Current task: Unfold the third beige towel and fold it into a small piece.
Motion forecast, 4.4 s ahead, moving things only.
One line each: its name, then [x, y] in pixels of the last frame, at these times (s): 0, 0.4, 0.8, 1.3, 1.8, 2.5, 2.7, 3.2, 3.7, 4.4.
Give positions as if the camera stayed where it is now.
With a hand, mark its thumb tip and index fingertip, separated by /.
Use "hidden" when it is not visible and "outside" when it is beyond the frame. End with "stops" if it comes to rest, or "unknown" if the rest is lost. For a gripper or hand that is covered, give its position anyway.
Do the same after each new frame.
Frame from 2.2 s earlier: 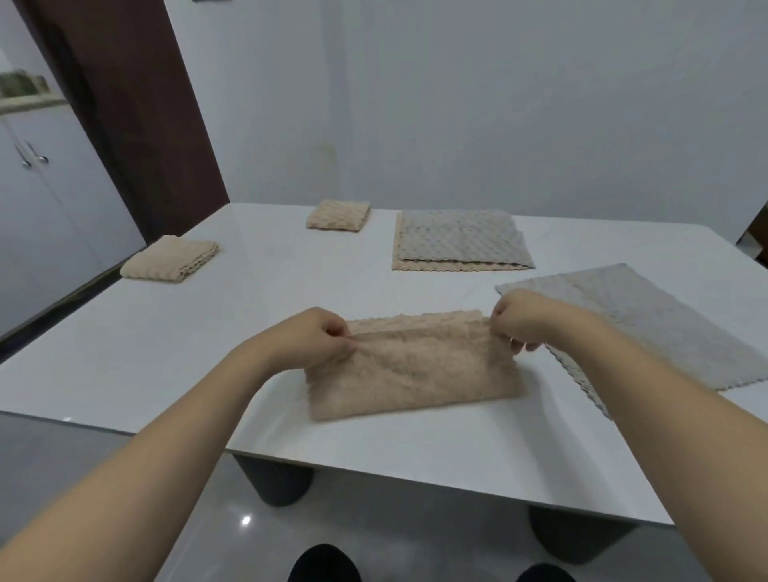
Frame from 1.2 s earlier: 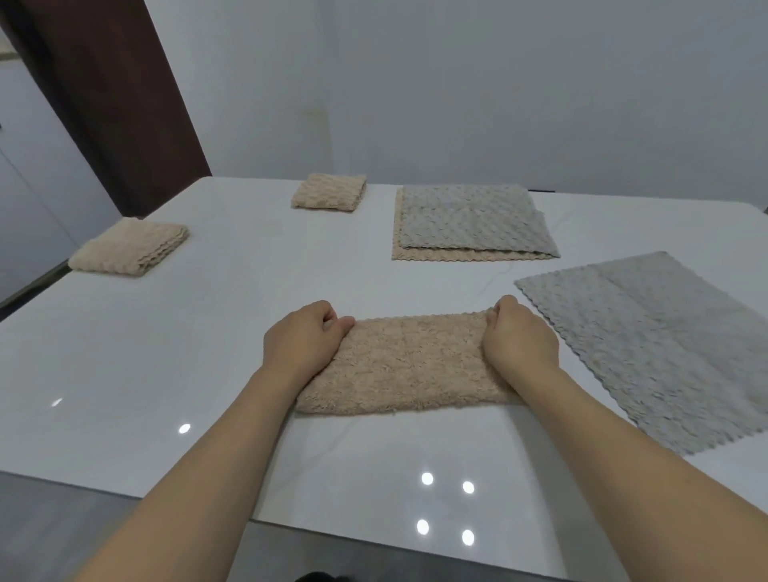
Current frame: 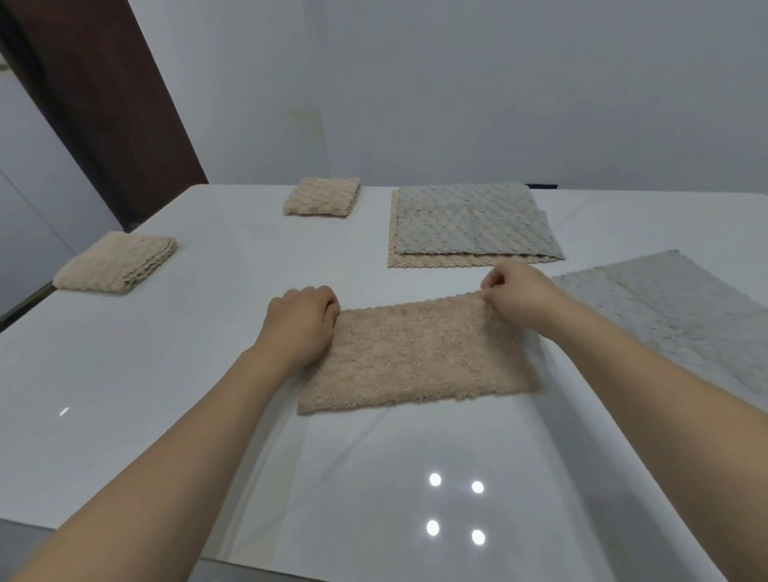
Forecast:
beige towel: [416, 352] [419, 355] [418, 355] [427, 354] [415, 355] [406, 355] [407, 354] [401, 346] [404, 343] [409, 343]
left hand: [327, 300]/[330, 310] [398, 351]/[392, 315] [373, 353]/[363, 316] [445, 336]/[438, 302] [354, 343]/[353, 312] [354, 343]/[353, 312] [353, 325]/[353, 314] [346, 311]/[330, 320] [349, 312]/[342, 316] [395, 339]/[385, 304]
right hand: [495, 292]/[492, 298] [449, 332]/[451, 303] [470, 334]/[467, 302] [479, 332]/[478, 300] [477, 332]/[475, 301] [448, 331]/[457, 301] [443, 326]/[453, 295] [432, 311]/[434, 280] [406, 313]/[406, 292] [426, 308]/[422, 282]

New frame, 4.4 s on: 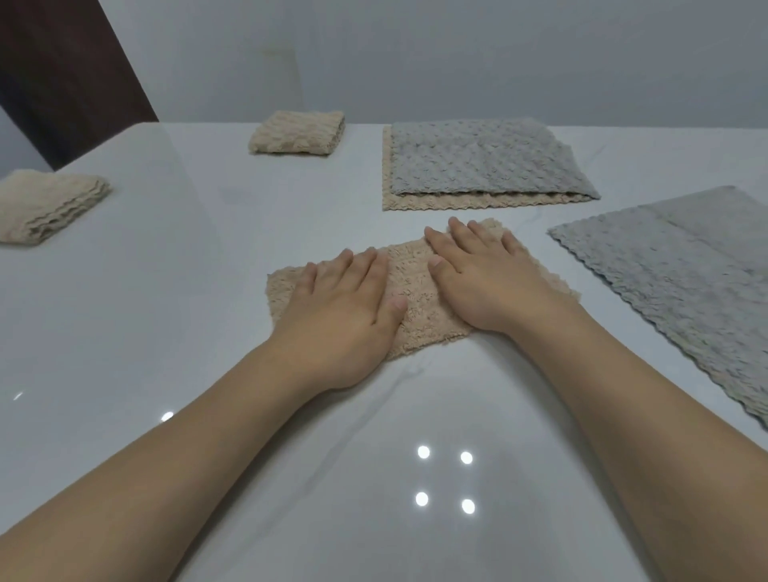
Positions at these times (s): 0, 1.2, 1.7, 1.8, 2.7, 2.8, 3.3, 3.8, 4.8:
beige towel: [414, 300] [421, 279] [404, 286] [408, 285] [379, 306] [384, 310] [360, 329] [367, 310] [366, 321]
left hand: [399, 293]/[383, 250] [311, 252]/[316, 257] [319, 276]/[320, 256] [326, 261]/[320, 252] [329, 229]/[319, 259] [338, 269]/[330, 281] [340, 275]/[341, 282] [339, 249]/[331, 270] [321, 260]/[322, 266]
right hand: [436, 254]/[429, 224] [321, 338]/[333, 339] [429, 269]/[396, 247] [441, 269]/[423, 279] [389, 289]/[438, 305] [399, 279]/[445, 297] [415, 263]/[448, 293] [417, 258]/[438, 276] [421, 269]/[418, 263]

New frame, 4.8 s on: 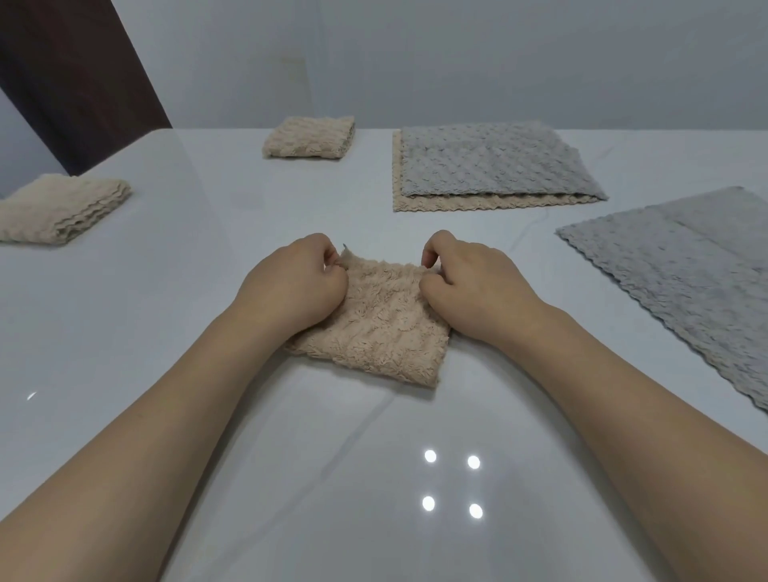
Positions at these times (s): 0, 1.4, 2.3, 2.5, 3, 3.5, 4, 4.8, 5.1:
beige towel: [378, 318] [396, 290] [384, 282] [407, 280] [408, 263] [392, 262] [390, 263] [391, 270] [390, 276]
left hand: [335, 258]/[335, 264] [356, 241]/[339, 269] [330, 257]/[324, 252] [388, 289]/[387, 279] [422, 326]/[414, 308] [415, 313]/[411, 298] [401, 335]/[411, 303] [396, 358]/[416, 311] [402, 308]/[428, 314]
right hand: [431, 267]/[429, 261] [429, 242]/[455, 252] [430, 235]/[451, 257] stops

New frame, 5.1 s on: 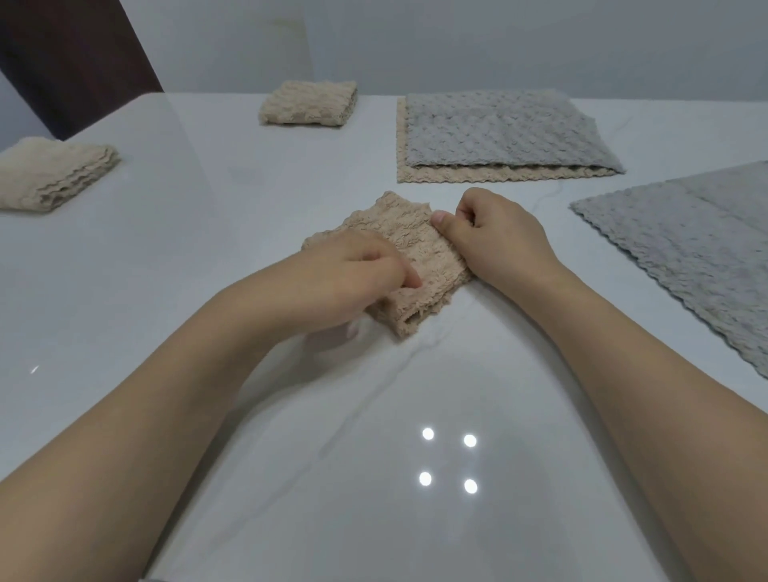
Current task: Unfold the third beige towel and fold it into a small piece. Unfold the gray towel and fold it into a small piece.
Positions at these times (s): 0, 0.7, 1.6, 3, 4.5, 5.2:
beige towel: [394, 248] [390, 250] [398, 258] [222, 364] hidden hidden
gray towel: [708, 242] [708, 242] [708, 242] [708, 242] outside outside
left hand: [407, 281]/[434, 289] [420, 364]/[430, 294] [389, 224]/[376, 190] [4, 385]/[6, 366] [612, 202]/[609, 199] outside/[584, 4]
right hand: [438, 206]/[462, 227] [441, 202]/[463, 227] [462, 201]/[478, 222] [158, 332]/[208, 344] [708, 185]/[678, 173] outside

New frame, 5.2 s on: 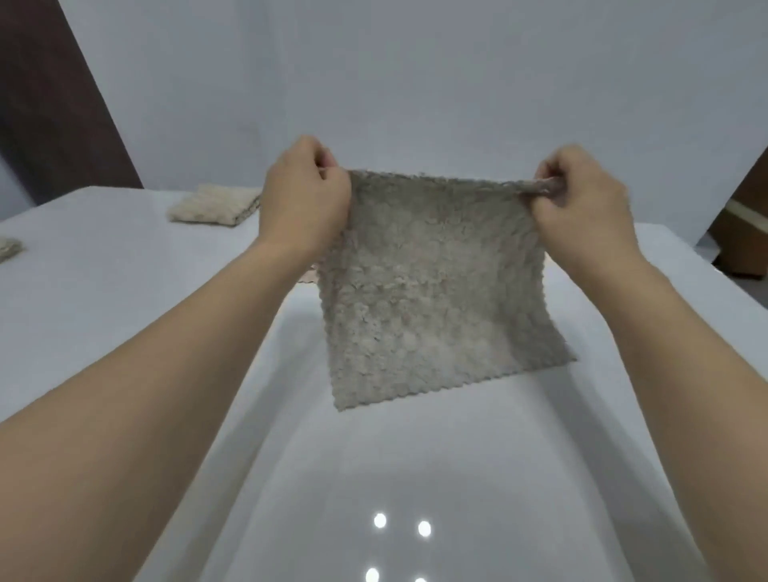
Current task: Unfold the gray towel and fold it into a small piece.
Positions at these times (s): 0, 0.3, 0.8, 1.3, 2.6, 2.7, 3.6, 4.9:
gray towel: [434, 282] [374, 294] outside [366, 496] [372, 417] [370, 415] [378, 407] [381, 400]
left hand: [320, 169]/[329, 174] [200, 202]/[211, 216] [259, 555]/[259, 559] [264, 384]/[254, 403] [280, 355]/[258, 373] [283, 356]/[263, 369] [275, 343]/[268, 360] [308, 403]/[302, 344]
right hand: [539, 195]/[531, 185] [552, 207]/[566, 193] [533, 490]/[545, 515] [511, 580]/[481, 474] [452, 329]/[458, 334] [453, 325]/[459, 333] [465, 311]/[468, 322] [465, 326]/[461, 328]

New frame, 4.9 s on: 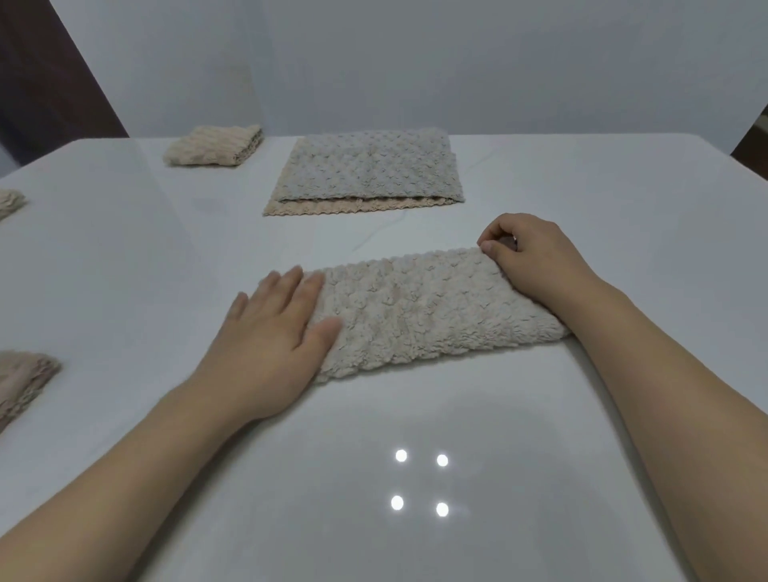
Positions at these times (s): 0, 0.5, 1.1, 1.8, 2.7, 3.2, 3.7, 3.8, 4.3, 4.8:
gray towel: [408, 310] [377, 311] [413, 307] [381, 308] [405, 303] [383, 304] [397, 312] [393, 307] [402, 297] [402, 298]
left hand: [336, 317]/[322, 268] [327, 313]/[315, 267] [468, 291]/[449, 250] [304, 312]/[293, 267] [327, 298]/[320, 261] [304, 299]/[297, 266] [299, 274]/[281, 304] [291, 269]/[297, 277] [322, 226]/[348, 231] [327, 270]/[359, 248]
right hand: [487, 243]/[482, 245] [377, 299]/[378, 264] [523, 283]/[518, 250] [364, 291]/[368, 253] [485, 280]/[486, 245] [466, 270]/[467, 239] [478, 268]/[502, 249] [479, 255]/[497, 236] [488, 247]/[511, 216] [510, 260]/[506, 228]

